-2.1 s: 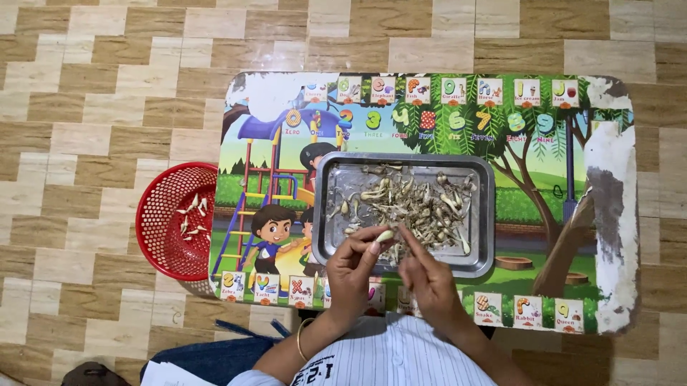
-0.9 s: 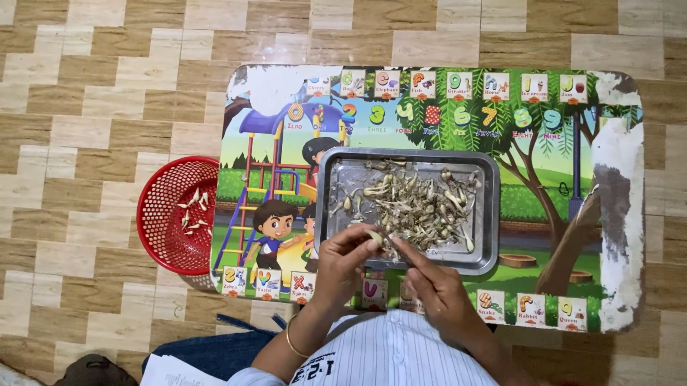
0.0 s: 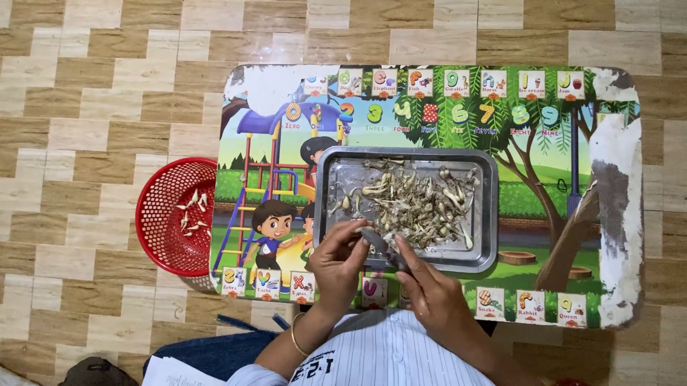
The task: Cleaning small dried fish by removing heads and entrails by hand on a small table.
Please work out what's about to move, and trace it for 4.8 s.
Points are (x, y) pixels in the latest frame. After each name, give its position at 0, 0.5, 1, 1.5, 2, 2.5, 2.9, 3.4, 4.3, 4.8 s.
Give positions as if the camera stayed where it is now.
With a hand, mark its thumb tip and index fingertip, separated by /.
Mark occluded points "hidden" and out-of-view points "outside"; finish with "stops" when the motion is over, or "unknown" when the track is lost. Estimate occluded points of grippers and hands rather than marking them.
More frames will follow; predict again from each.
knife with yellow handle: (395, 258) (402, 260) (389, 255) (394, 272) (408, 251) (397, 249) (413, 238) (433, 220) (417, 228) (400, 241)
plump pale garlic clove: (365, 231) (376, 238) (374, 252) (375, 270) (377, 234) (374, 226) (379, 218) (372, 217) (383, 226) (380, 230)
left hand: (370, 241)/(365, 221) (380, 245)/(358, 205) (376, 255)/(370, 214) (380, 275)/(373, 222) (378, 242)/(375, 227) (375, 236)/(377, 232) (375, 226)/(375, 222) (366, 227)/(366, 224) (380, 235)/(379, 235) (377, 236)/(372, 239)
right hand: (401, 277)/(400, 236) (407, 271)/(404, 226) (404, 270)/(389, 241) (407, 290)/(387, 259) (416, 255)/(404, 222) (398, 257)/(385, 228) (414, 239)/(412, 199) (424, 221)/(426, 188) (414, 223)/(409, 211) (403, 255)/(390, 221)

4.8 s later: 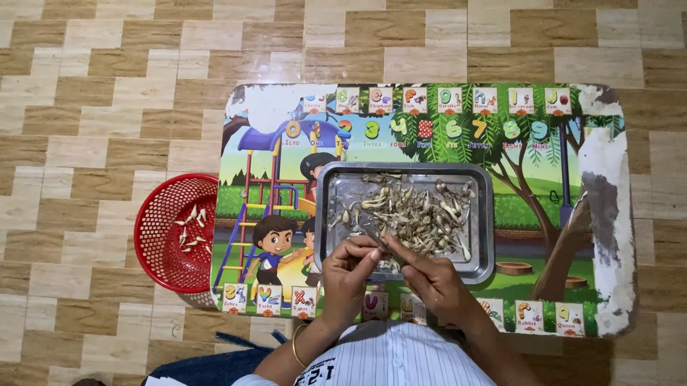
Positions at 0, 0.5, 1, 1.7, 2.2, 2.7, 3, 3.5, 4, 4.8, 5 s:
knife with yellow handle: (399, 261) (404, 260) (409, 264) (421, 259) (400, 267) (420, 276) (409, 270) (406, 274) stops
plump pale garlic clove: (379, 250) (381, 253) (388, 260) (383, 243) (382, 255) (384, 249) (387, 251) (384, 258) stops
left hand: (376, 256)/(372, 259) (378, 257)/(369, 258) (386, 263)/(376, 265) (381, 256)/(375, 261) (381, 262)/(375, 267) (381, 259)/(375, 262) (382, 261)/(381, 257) (383, 264)/(369, 230) (386, 264)/(383, 244) (383, 263)/(381, 253) (380, 265)/(375, 261)
right hand: (402, 274)/(389, 241) (407, 271)/(394, 235) (414, 271)/(405, 242) (425, 256)/(409, 232) (401, 278)/(394, 242) (422, 257)/(407, 243) (407, 274)/(396, 240) (410, 287)/(397, 244) (405, 287)/(392, 247) (410, 284)/(394, 251) (403, 286)/(390, 249)

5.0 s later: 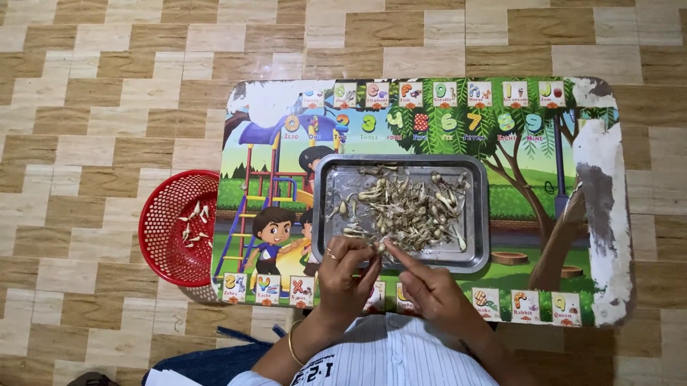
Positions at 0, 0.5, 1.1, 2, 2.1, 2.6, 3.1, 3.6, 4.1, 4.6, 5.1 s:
knife with yellow handle: (403, 268) (402, 268) (424, 263) (424, 258) (439, 249) (398, 261) (393, 257) (405, 246) (431, 247) (407, 247) (414, 246)
plump pale garlic clove: (380, 247) (381, 249) (389, 250) (394, 253) (391, 250) (383, 246) (379, 251) (379, 229) (380, 223) (384, 233) (382, 235)
left hand: (379, 257)/(374, 252) (379, 256)/(376, 248) (389, 259)/(389, 249) (392, 257)/(394, 255) (390, 260)/(393, 255) (384, 257)/(390, 259) (378, 260)/(386, 257) (383, 234)/(382, 225) (379, 230)/(379, 213) (382, 241)/(382, 230) (383, 242)/(385, 230)
right hand: (402, 279)/(389, 244) (402, 281)/(388, 246) (423, 261)/(410, 238) (413, 253)/(405, 229) (435, 234)/(427, 210) (407, 278)/(398, 241) (408, 273)/(393, 250) (409, 255)/(391, 227) (429, 234)/(417, 222) (411, 249)/(393, 227) (412, 249)/(400, 214)

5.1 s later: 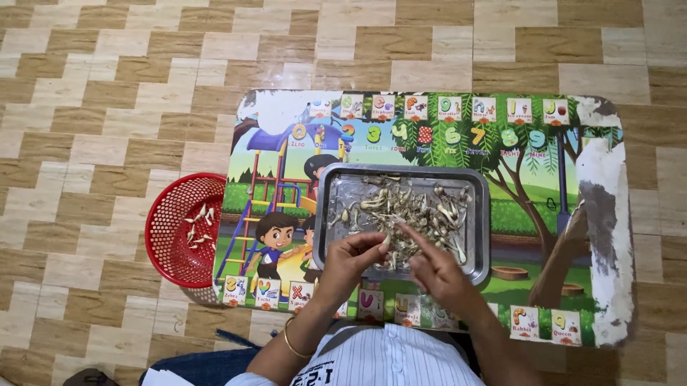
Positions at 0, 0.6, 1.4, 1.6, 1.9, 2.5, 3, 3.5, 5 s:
knife with yellow handle: (416, 255) (407, 261) (408, 261) (407, 259) (405, 261) (427, 250) (416, 257) (407, 260) (431, 324)
plump pale garlic clove: (385, 242) (385, 241) (385, 243) (386, 243) (383, 239) (371, 230) (380, 235) (383, 250) (369, 287)
left hand: (385, 249)/(388, 237) (388, 247)/(383, 236) (385, 250)/(382, 241) (387, 250)/(383, 239) (386, 247)/(377, 228) (365, 230)/(368, 224) (380, 239)/(379, 225) (381, 259)/(386, 248) (370, 310)/(372, 292)
right hand: (414, 258)/(404, 222) (406, 258)/(389, 232) (409, 256)/(391, 232) (412, 253)/(393, 232) (407, 254)/(390, 234) (433, 238)/(419, 214) (410, 259)/(403, 225) (408, 268)/(392, 239) (417, 317)/(389, 288)

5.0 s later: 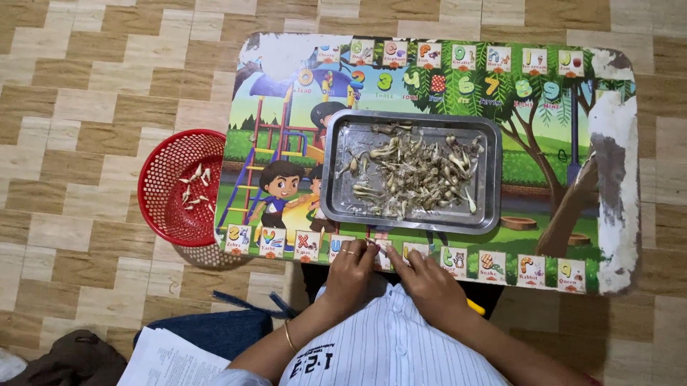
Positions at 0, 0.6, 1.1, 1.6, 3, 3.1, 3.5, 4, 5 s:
knife with yellow handle: (432, 281) (435, 243) (429, 197) (448, 198) (434, 182) (425, 192) (425, 191) (432, 187) (438, 186)
plump pale garlic clove: (372, 243) (321, 221) (256, 195) hidden hidden hidden hidden hidden hidden
long-stemmed pale garlic clove: (381, 153) (381, 153) (381, 153) (381, 153) (386, 163) (391, 165) (401, 168) (403, 177) (392, 179)
left hand: (372, 266)/(376, 247) (318, 233)/(318, 221) (253, 203)/(252, 190) (217, 171)/(204, 158) (378, 172)/(371, 169) (383, 176)/(375, 173) (382, 173)/(388, 167) (390, 191)/(398, 183) (383, 195)/(388, 185)
right hand: (417, 276)/(391, 247) (428, 254)/(409, 229) (435, 214)/(433, 186) (448, 205)/(442, 207) (431, 182)/(423, 164) (426, 192)/(414, 173) (428, 190)/(414, 171) (436, 190)/(423, 160) (436, 188)/(435, 162)

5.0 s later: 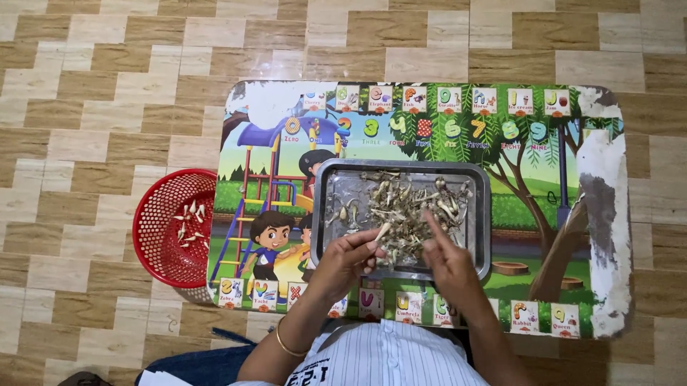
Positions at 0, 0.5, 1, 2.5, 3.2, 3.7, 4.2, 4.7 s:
knife with yellow handle: (432, 238) (405, 254) (395, 257) (415, 248) (418, 244) (429, 237) (410, 253) (387, 259)
left hand: (374, 245)/(380, 230) (375, 249)/(381, 237) (372, 248)/(380, 234) (372, 256)/(382, 235) (367, 253)/(376, 233) stops
right hand: (429, 241)/(427, 210) (407, 259)/(397, 225) (401, 260)/(399, 215) (412, 258)/(407, 221) (417, 248)/(404, 221) (428, 241)/(421, 211) (411, 262)/(402, 224) (397, 265)/(382, 237)

